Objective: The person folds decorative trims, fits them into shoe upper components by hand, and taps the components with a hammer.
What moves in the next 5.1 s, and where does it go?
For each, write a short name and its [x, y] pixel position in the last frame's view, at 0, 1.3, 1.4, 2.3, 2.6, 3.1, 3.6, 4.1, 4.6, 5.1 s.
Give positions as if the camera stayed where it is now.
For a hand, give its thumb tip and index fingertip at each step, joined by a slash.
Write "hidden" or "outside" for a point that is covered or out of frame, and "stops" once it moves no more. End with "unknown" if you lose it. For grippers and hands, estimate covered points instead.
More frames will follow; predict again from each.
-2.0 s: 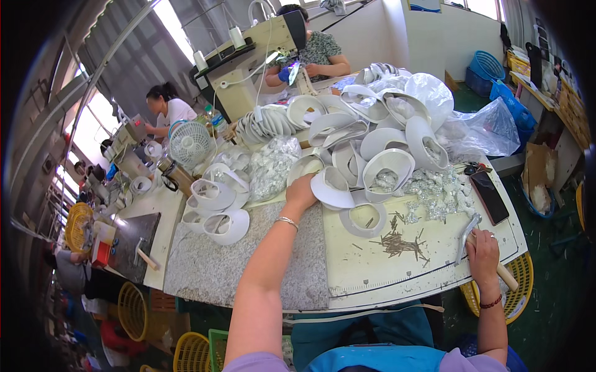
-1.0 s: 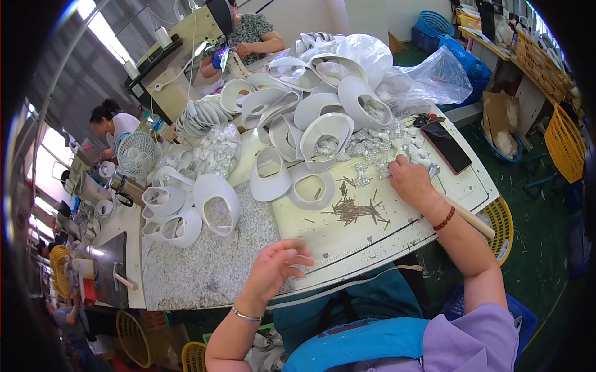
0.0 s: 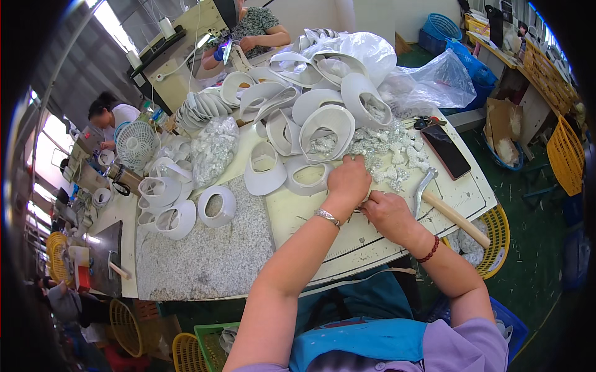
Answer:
sparkly silver bow trim: hidden [337, 209] [336, 209] [339, 214] [340, 214] [339, 218] [337, 217] [347, 223] stops
left hand: [366, 177]/[358, 165] [333, 205]/[339, 202] [333, 207]/[339, 203] [336, 215]/[342, 208] [332, 214]/[341, 216] [335, 216]/[344, 214] [334, 216]/[345, 216] [344, 224]/[341, 212] [347, 223]/[345, 213] [292, 209]/[284, 196]
right hand: [365, 213]/[369, 211] [349, 214]/[347, 207] [349, 215]/[347, 208] [349, 219]/[351, 216] [350, 219]/[351, 214] stops

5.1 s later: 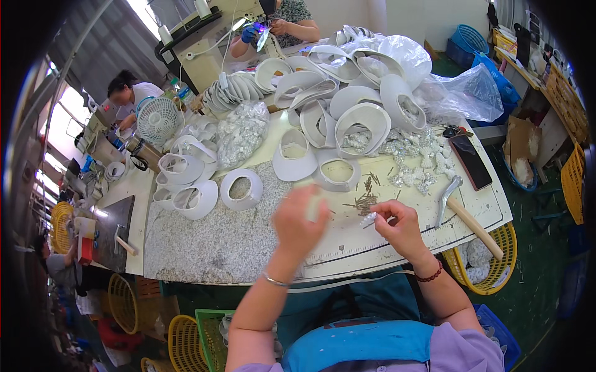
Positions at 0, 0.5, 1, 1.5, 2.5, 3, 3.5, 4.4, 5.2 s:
white shoe upper: [241, 189] [251, 209] [293, 206] [344, 232] [351, 229] [348, 242] [341, 226] [348, 233] [353, 239]
sparkly silver bow trim: [369, 219] [368, 233] [361, 235] [363, 240] [366, 250] [349, 244] [333, 238] [341, 248] hidden
left hand: [320, 200]/[313, 186] [260, 219]/[247, 217] [299, 222]/[285, 205] [336, 232]/[342, 218] [335, 234]/[334, 219] [327, 247]/[341, 228] [323, 243]/[322, 226] [327, 248]/[323, 236] [338, 244]/[333, 231]
right hand: [375, 219]/[371, 211] [371, 233]/[368, 227] [367, 232]/[359, 223] [358, 231]/[355, 201] [366, 251]/[356, 237] [342, 237]/[338, 234] [336, 241]/[332, 220] [343, 248]/[344, 233] [345, 249]/[356, 245]

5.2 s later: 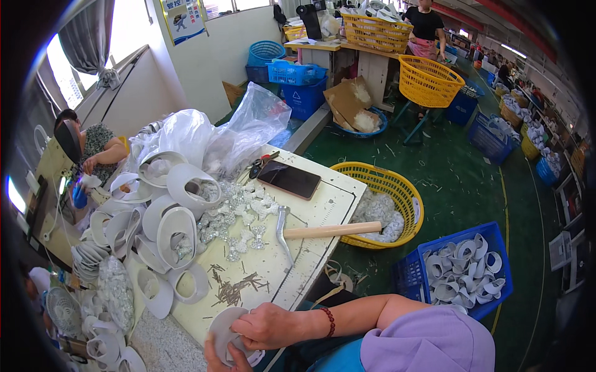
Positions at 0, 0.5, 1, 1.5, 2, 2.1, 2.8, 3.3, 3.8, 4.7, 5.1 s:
white shoe upper: [231, 335] [222, 346] [235, 326] [236, 320] [238, 316] [236, 319] [243, 322] [247, 318] [247, 318] [254, 321] [262, 327]
left hand: [231, 341]/[219, 335] [225, 353]/[207, 344] [237, 340]/[233, 330] [246, 342]/[240, 329] [250, 344]/[228, 324] [243, 344]/[227, 326] [242, 335]/[234, 326] [247, 335]/[239, 322] [248, 335]/[239, 319] [255, 336]/[246, 320] [261, 337]/[251, 324]
right hand: [244, 338]/[246, 330] [240, 344]/[235, 337] [248, 328]/[238, 321] [245, 325]/[234, 317] [247, 329]/[232, 318] [252, 330]/[231, 318] [254, 330]/[249, 328] [256, 327]/[254, 324] [257, 327]/[257, 323] [262, 323]/[258, 317] [264, 329]/[261, 323]

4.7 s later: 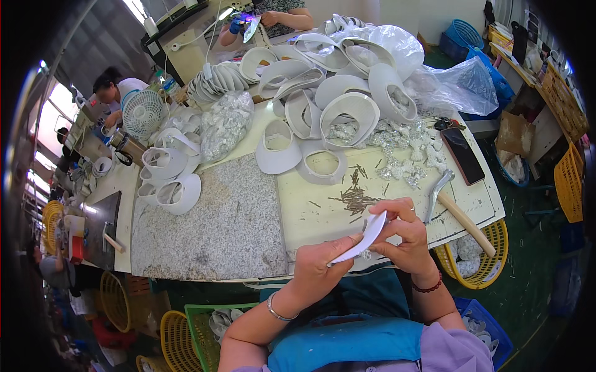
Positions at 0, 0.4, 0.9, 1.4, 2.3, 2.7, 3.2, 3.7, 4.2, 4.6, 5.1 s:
white shoe upper: [364, 240] [366, 250] [363, 255] [357, 242] [268, 234] [270, 230] stops
hammer with wooden handle: [455, 211] [455, 211] [455, 211] [455, 211] [448, 215] [321, 240] [317, 239] [303, 236] [307, 232] [297, 242] [308, 237]
left hand: [349, 252]/[359, 233] [353, 258]/[360, 240] [350, 255]/[356, 241] [353, 251]/[352, 232] [273, 271]/[265, 252] [274, 263]/[264, 245] [276, 260]/[266, 241] stops
right hand: [367, 246]/[374, 239] [365, 253]/[372, 246] [362, 256]/[371, 255] [362, 246]/[366, 242] [438, 210]/[433, 202] [310, 238]/[308, 242] [305, 231]/[304, 241] [293, 250]/[289, 237] [292, 246]/[289, 238] [290, 249]/[283, 241] [296, 247]/[295, 239]

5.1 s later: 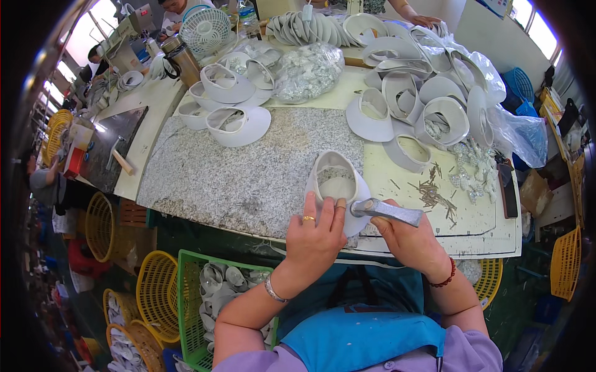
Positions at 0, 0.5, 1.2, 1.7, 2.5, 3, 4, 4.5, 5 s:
white shoe upper: [338, 192] [338, 191] [333, 193] [333, 192] [339, 190] [342, 190] [338, 190] [342, 187] [171, 147]
hammer with wooden handle: [389, 215] [377, 217] [383, 199] [383, 210] [385, 216] [383, 215] [382, 197] [381, 213] [458, 227]
left hand: [335, 230]/[338, 204] [338, 226]/[334, 201] [340, 225]/[327, 197] [338, 227]/[339, 206] [337, 225]/[342, 202] [334, 226]/[344, 206] [334, 221]/[331, 194] [338, 218]/[337, 186] [198, 161]/[181, 148]
right hand: [374, 222]/[373, 213] [365, 220]/[362, 209] [365, 211]/[362, 202] [370, 216]/[374, 210] [370, 222]/[373, 215] [371, 221]/[370, 214] [367, 206]/[363, 195] [370, 215]/[367, 207] [446, 225]/[448, 217]

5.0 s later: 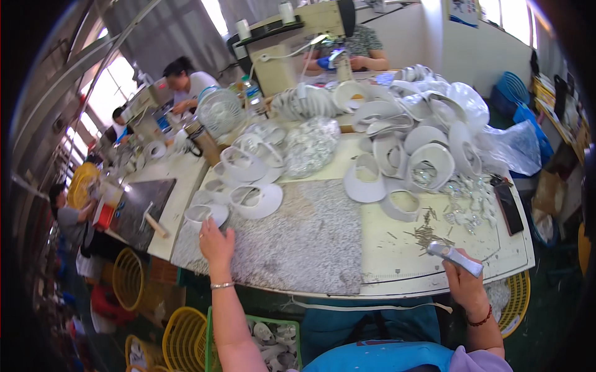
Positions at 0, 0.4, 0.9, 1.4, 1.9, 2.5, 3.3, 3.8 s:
white shoe upper: [207, 216] [304, 197] stops
white shoe upper: [365, 179] [365, 179] [361, 222] [363, 230] stops
hammer with wooden handle: [456, 261] [493, 267] [499, 258] stops
sparkly silver bow trim: hidden hidden hidden hidden [445, 214] [441, 210] [427, 231] [424, 243]
left hand: [229, 227]/[214, 216] [356, 211]/[361, 185] [384, 234]/[368, 215] [441, 238]/[437, 229] [445, 219]/[444, 208] [436, 213]/[437, 207] [424, 224]/[427, 226] [421, 233]/[428, 243]
right hand: [446, 261]/[447, 254] [484, 257]/[489, 246] [487, 246]/[488, 238] [438, 248]/[439, 246] [432, 248]/[434, 246] [434, 239]/[440, 241] [434, 232]/[435, 237] [434, 237]/[435, 242]

